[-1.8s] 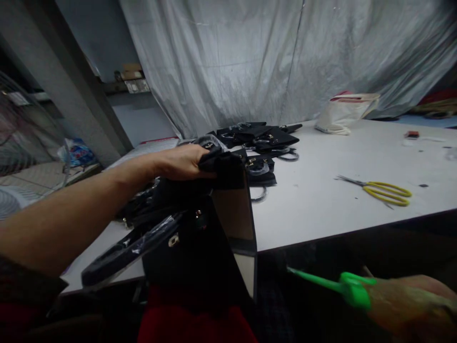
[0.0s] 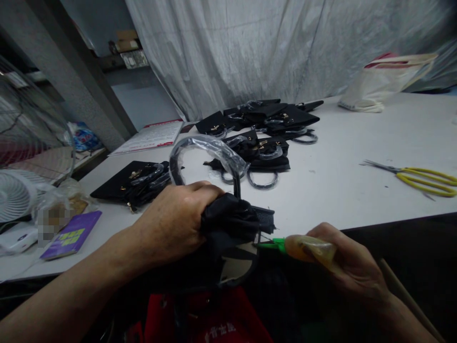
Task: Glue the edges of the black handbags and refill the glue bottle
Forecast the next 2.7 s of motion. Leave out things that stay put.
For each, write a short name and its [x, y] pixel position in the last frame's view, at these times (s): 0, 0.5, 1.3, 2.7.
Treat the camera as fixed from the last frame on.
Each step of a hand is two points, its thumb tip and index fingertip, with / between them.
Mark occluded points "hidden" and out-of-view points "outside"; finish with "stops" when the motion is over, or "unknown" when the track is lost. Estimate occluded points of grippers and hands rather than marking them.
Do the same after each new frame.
black handbag with plastic-wrapped handles: [211, 248] [207, 261] [208, 267] [213, 267]
amber glue bottle with green nozzle: [305, 249] [308, 257] [310, 258] [313, 283]
left hand: [214, 217]/[224, 211] [209, 228]/[220, 223] [209, 234]/[221, 230] [211, 239]/[224, 232]
right hand: [306, 250]/[307, 251] [310, 264]/[304, 260] [309, 260]/[310, 258] [309, 281]/[308, 279]

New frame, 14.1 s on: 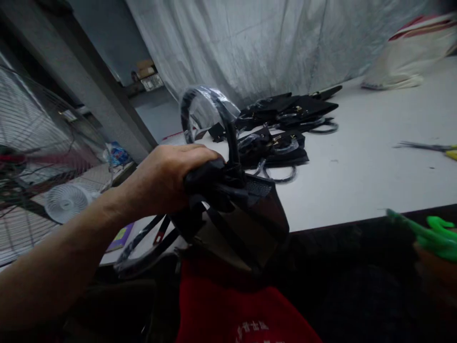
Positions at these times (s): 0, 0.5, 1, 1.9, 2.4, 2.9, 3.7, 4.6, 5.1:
black handbag with plastic-wrapped handles: [228, 214] [216, 204] [237, 208] [199, 206] [195, 219] [192, 223] [197, 224] [186, 224] [188, 230]
amber glue bottle with green nozzle: hidden [399, 161] [290, 154] [235, 149] [218, 152] [206, 156] [232, 148] [231, 189] [215, 177]
left hand: [212, 183]/[222, 174] [217, 189]/[222, 196] [213, 241]/[214, 239] [176, 174]/[188, 164] [219, 177]/[203, 168] [200, 179]/[188, 171] [196, 180]/[202, 172] [194, 174]/[187, 175] [204, 199]/[202, 190]

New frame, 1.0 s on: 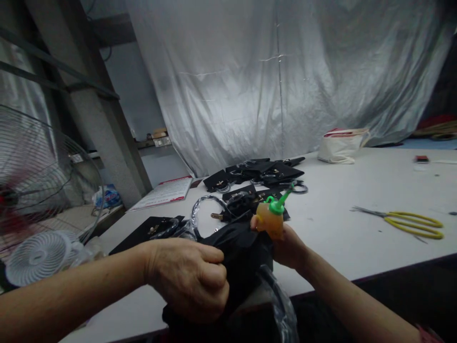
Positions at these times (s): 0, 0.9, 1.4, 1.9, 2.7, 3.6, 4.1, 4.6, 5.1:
black handbag with plastic-wrapped handles: [232, 267] [195, 263] [190, 278] [187, 284] [191, 285] [181, 285] [184, 292] [193, 306] [192, 328]
amber glue bottle with green nozzle: [271, 218] [229, 207] [216, 210] [207, 214] [228, 209] [226, 246] [215, 236] [302, 256] [305, 277]
left hand: [211, 303]/[210, 301] [180, 229]/[191, 219] [216, 233]/[201, 221] [198, 233]/[188, 224] [194, 233]/[200, 226] [194, 228]/[187, 229] [201, 255]/[199, 245] [206, 243]/[213, 240] [221, 268]/[221, 259]
right hand: [264, 220]/[257, 225] [225, 201]/[218, 203] [212, 208]/[204, 213] [202, 212]/[194, 210] [221, 211]/[210, 214] [217, 244]/[207, 242] [209, 230]/[202, 226] [299, 244]/[293, 240] [298, 264]/[297, 263]

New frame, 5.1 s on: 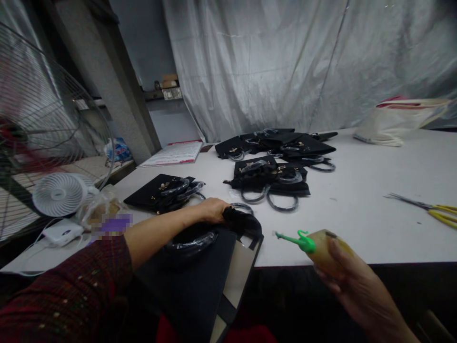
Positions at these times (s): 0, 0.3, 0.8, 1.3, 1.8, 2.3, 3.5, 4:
black handbag with plastic-wrapped handles: [200, 272] [204, 273] [209, 271] [209, 273] [209, 275] [209, 274] [209, 275] [208, 279]
amber glue bottle with green nozzle: [326, 252] [319, 249] [310, 241] [302, 240] [304, 240] [304, 234] [303, 246] [306, 243]
left hand: [230, 229]/[231, 221] [234, 223]/[228, 219] [241, 221]/[231, 214] stops
right hand: [326, 240]/[316, 238] [318, 243]/[323, 240] [308, 238]/[315, 234] [308, 242]/[310, 245] [306, 238]/[307, 240] [303, 230]/[309, 237] [305, 242]/[309, 248] [309, 244]/[309, 244]

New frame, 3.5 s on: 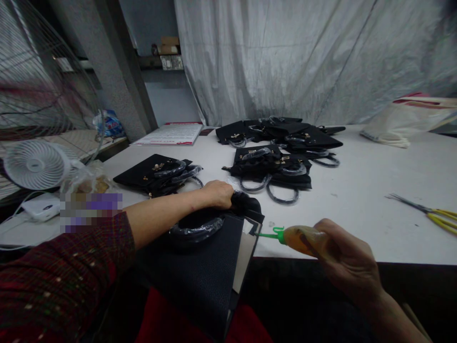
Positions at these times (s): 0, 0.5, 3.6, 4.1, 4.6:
amber glue bottle with green nozzle: [303, 240] [307, 238] [296, 308] [300, 316] [312, 287]
right hand: [307, 237]/[309, 243] [310, 239]/[311, 239] [313, 310]/[305, 304] [313, 324]/[305, 315] [313, 284]/[313, 285]

